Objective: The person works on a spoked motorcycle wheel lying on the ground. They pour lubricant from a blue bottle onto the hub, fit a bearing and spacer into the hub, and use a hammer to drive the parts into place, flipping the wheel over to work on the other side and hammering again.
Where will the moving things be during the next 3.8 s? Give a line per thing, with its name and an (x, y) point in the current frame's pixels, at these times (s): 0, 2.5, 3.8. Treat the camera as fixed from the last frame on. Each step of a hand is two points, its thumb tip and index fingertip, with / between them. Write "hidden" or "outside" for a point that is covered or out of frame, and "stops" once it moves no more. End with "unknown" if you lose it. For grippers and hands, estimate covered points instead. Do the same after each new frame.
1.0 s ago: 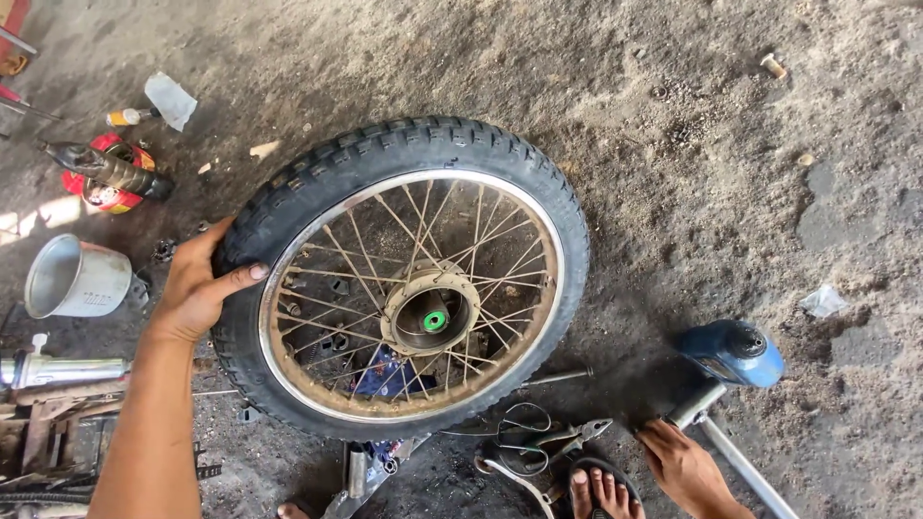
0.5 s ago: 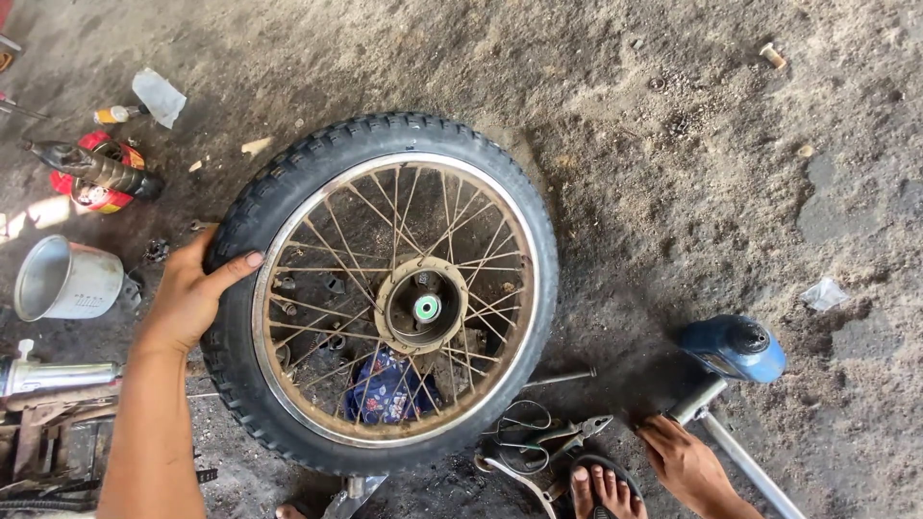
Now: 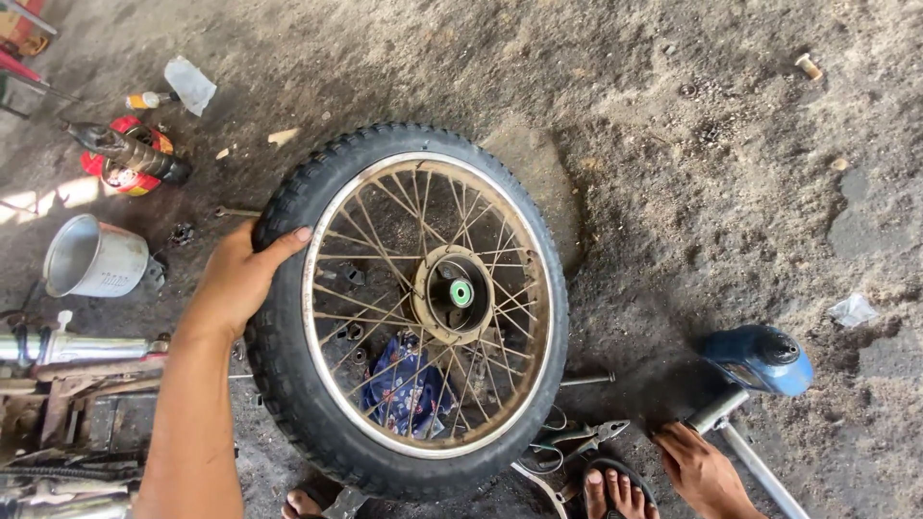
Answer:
spoked motorcycle wheel: (425, 304) (512, 349) (546, 404)
left hand: (303, 234)/(292, 224) (391, 405)/(363, 336) (347, 428)/(335, 425)
right hand: (663, 457)/(653, 434) (677, 353)/(711, 283) (706, 444)/(704, 434)

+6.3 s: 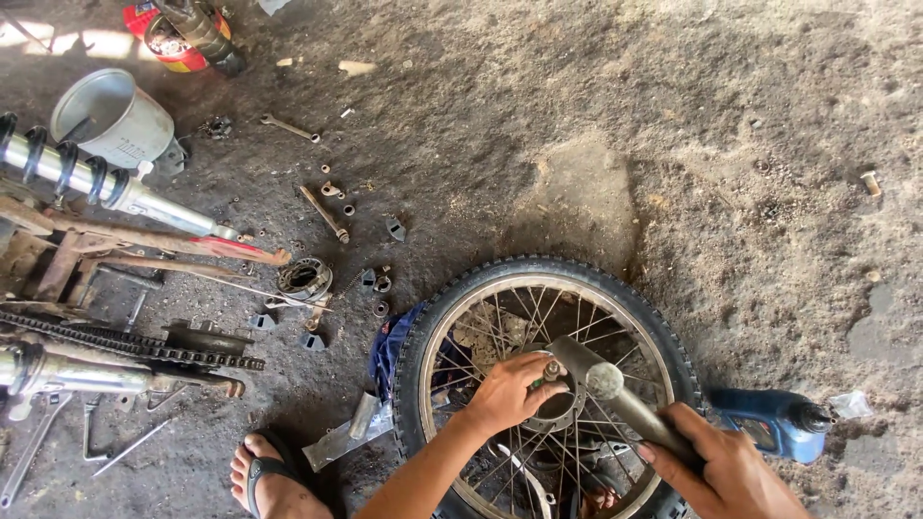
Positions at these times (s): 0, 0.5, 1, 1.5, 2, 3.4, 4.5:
metal hammer: (617, 395) (596, 391) (635, 391) (637, 357) (618, 360) (597, 387) (669, 336)
left hand: (565, 391)/(558, 367) (559, 384)/(560, 377) (563, 384)/(559, 381) (565, 375)/(563, 373) (561, 376)/(561, 373) (555, 386)/(552, 386) (566, 375)/(561, 372)
right hand: (643, 449)/(657, 435) (638, 443)/(640, 433) (654, 447)/(658, 435) (655, 418)/(669, 420) (654, 401)/(653, 408) (630, 427)/(647, 435) (672, 405)/(669, 401)

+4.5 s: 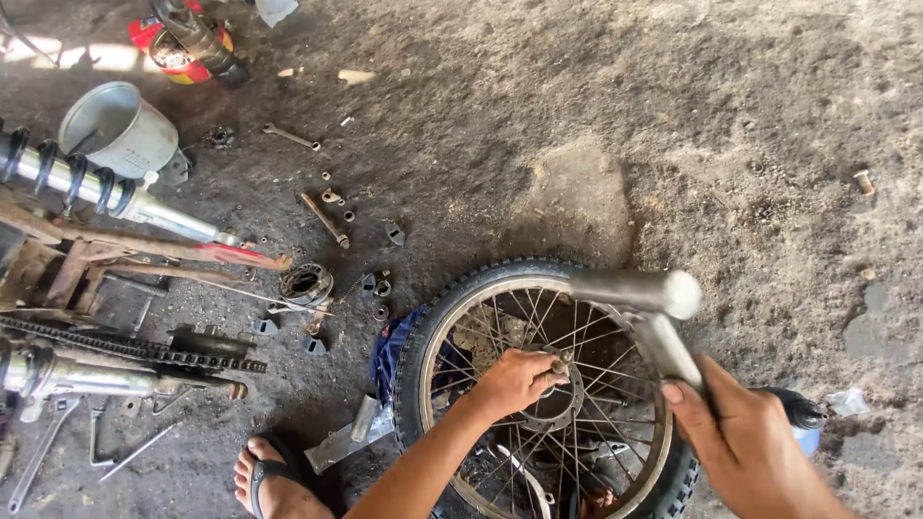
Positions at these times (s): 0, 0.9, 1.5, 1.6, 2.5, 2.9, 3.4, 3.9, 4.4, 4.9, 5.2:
metal hammer: (656, 324) (591, 364) (593, 356) (610, 362) (632, 342) (632, 338) (597, 366) (581, 344) (606, 358) (585, 345) (596, 352)
short metal driver punch: (557, 369) (544, 370) (553, 376) (554, 372) (559, 370) (556, 373) (533, 367) (547, 363) stops
left hand: (565, 379)/(560, 376) (550, 381)/(549, 380) (557, 387)/(557, 384) (558, 385)/(555, 382) (559, 382)/(557, 377) (562, 383)/(558, 384) (544, 379)/(548, 380) (554, 379)/(554, 380) stops
right hand: (667, 403)/(665, 401) (618, 417)/(637, 425) (631, 421)/(655, 438) (628, 423)/(647, 433) (636, 392)/(654, 411) (644, 402)/(659, 416) (628, 422)/(645, 427) (610, 399)/(622, 414) (637, 417)/(652, 434) (623, 394)/(640, 418) (642, 384)/(647, 396)

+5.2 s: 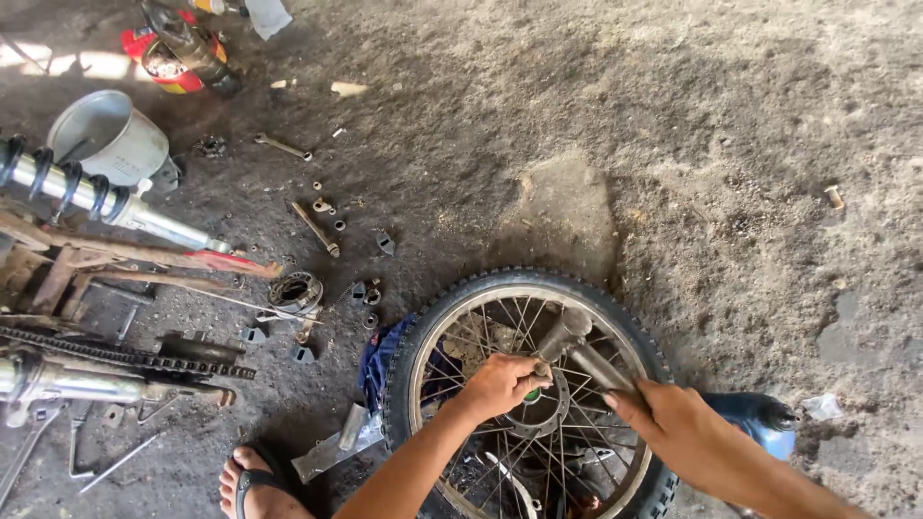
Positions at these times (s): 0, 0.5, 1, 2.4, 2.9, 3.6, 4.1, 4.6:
metal hammer: (584, 355) (588, 348) (561, 353) (598, 331) (588, 344) (572, 367) (569, 375) (565, 373)
right hand: (630, 385)/(634, 397) (618, 401)/(644, 427) (597, 399)/(612, 416) (614, 390)/(631, 414) (624, 398)/(636, 423) (598, 413)/(617, 418) (605, 420)/(630, 436) (601, 414)/(613, 423)

